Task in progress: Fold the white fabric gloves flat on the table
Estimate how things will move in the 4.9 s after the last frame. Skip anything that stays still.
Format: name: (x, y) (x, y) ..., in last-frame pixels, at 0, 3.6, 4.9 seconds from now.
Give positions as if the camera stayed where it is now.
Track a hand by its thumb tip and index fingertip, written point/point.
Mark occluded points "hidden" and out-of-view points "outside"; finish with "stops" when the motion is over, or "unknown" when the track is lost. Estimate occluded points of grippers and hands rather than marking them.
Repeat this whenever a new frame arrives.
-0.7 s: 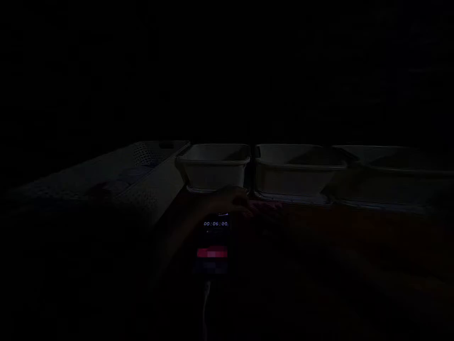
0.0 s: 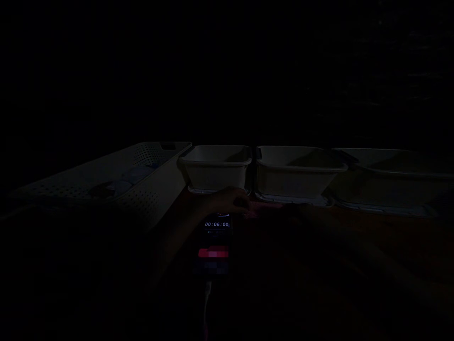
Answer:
right hand: (285, 222)/(280, 220) (278, 210)/(273, 208) (280, 203)/(275, 206)

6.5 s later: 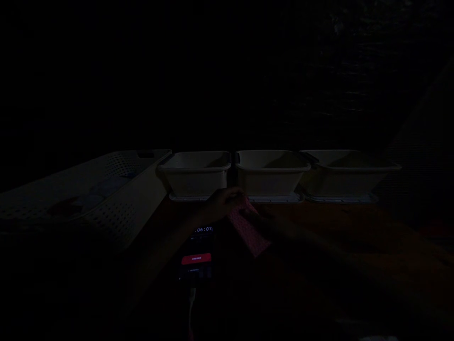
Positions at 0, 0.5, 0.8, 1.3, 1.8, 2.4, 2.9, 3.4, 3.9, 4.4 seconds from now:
pink patterned cloth: (248, 228) (236, 210) (238, 210) (238, 212) (235, 201) (245, 192) (241, 199) (243, 201) (247, 200) (241, 203)
left hand: (245, 198)/(249, 198) (232, 187)/(235, 190) (231, 188)/(234, 190) (239, 193)/(243, 192) (231, 183)/(233, 184) (229, 188)/(228, 187) (232, 212)/(236, 201) (232, 213)/(236, 202) (232, 204)/(234, 199) (230, 196)/(229, 200)
right hand: (244, 211)/(240, 213) (245, 216)/(241, 221) (246, 214)/(243, 217) (253, 214)/(244, 208) (249, 209)/(245, 222) (262, 197)/(265, 181) (259, 201)/(258, 192) (254, 207)/(249, 202) (256, 205)/(252, 202) (262, 196)/(257, 203)

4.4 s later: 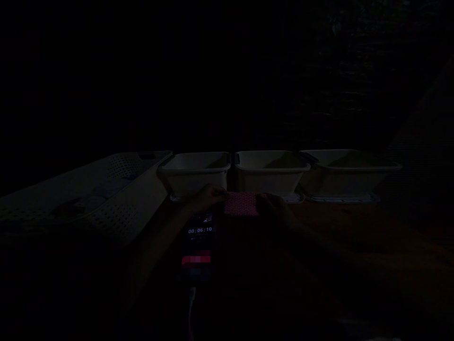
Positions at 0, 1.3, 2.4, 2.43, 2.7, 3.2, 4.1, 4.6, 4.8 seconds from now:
pink patterned cloth: (240, 204) (252, 198) (245, 195) (244, 195) (244, 195) (244, 209) (240, 208) stops
left hand: (230, 197)/(229, 201) (236, 214)/(239, 184) (231, 194)/(233, 188) (232, 195)/(233, 188) (235, 204)/(234, 189) (231, 211)/(234, 200) (236, 200)/(237, 196) (236, 203)/(238, 191) (236, 205)/(238, 194)
right hand: (261, 197)/(257, 203) (256, 205)/(254, 195) (257, 200)/(255, 195) (258, 200)/(255, 195) (258, 201)/(256, 194) (257, 205)/(248, 208) (259, 200)/(257, 200) (262, 198)/(258, 192) (263, 197)/(260, 194)

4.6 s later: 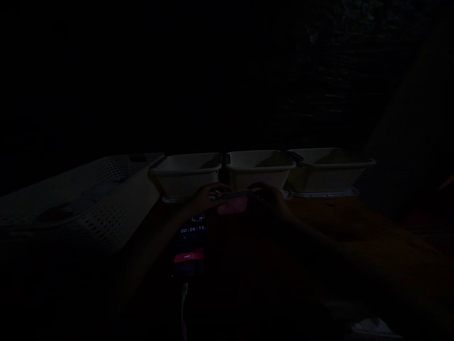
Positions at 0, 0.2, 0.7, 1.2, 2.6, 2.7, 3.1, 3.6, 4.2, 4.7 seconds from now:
pink patterned cloth: (233, 204) (233, 204) (232, 204) (232, 206) (237, 208) (236, 207) (234, 205) (233, 201) (239, 198) (236, 194)
left hand: (227, 201)/(230, 190) (227, 203)/(230, 193) (227, 200)/(229, 194) (228, 200)/(229, 197) (230, 202)/(232, 197) (231, 204)/(232, 198) (227, 198)/(230, 192) (227, 200)/(230, 194) (227, 203)/(227, 194) (220, 194)/(225, 189)
right hand: (252, 195)/(249, 190) (252, 195)/(250, 191) (253, 195)/(252, 195) (252, 194)/(253, 195) (255, 194)/(257, 194) (255, 194)/(258, 194) (253, 192)/(254, 189) (251, 196)/(251, 185) (249, 200)/(244, 196) (258, 187)/(247, 192)

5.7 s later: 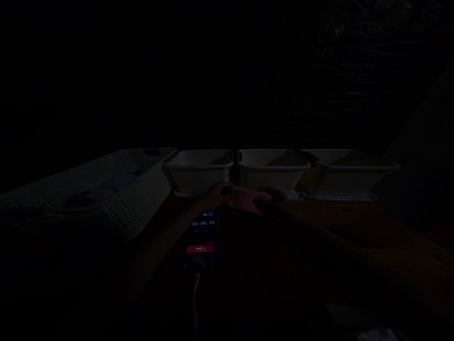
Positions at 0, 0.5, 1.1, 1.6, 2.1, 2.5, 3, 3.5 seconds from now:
pink patterned cloth: (248, 199) (246, 194) (246, 193) (247, 195) (248, 191) (246, 189) (246, 189) (248, 195)
left hand: (237, 194)/(237, 193) (234, 184)/(234, 189) (233, 184)/(233, 189) (235, 193)/(235, 187) (235, 197)/(235, 187) (233, 189)/(233, 181) (233, 186)/(232, 173) (244, 211)/(255, 188)
right hand: (258, 201)/(255, 194) (259, 201)/(258, 192) (260, 198)/(258, 190) (262, 197)/(261, 190) (263, 195)/(262, 189) (263, 195)/(262, 189) (261, 196)/(260, 193) (264, 192)/(261, 188)

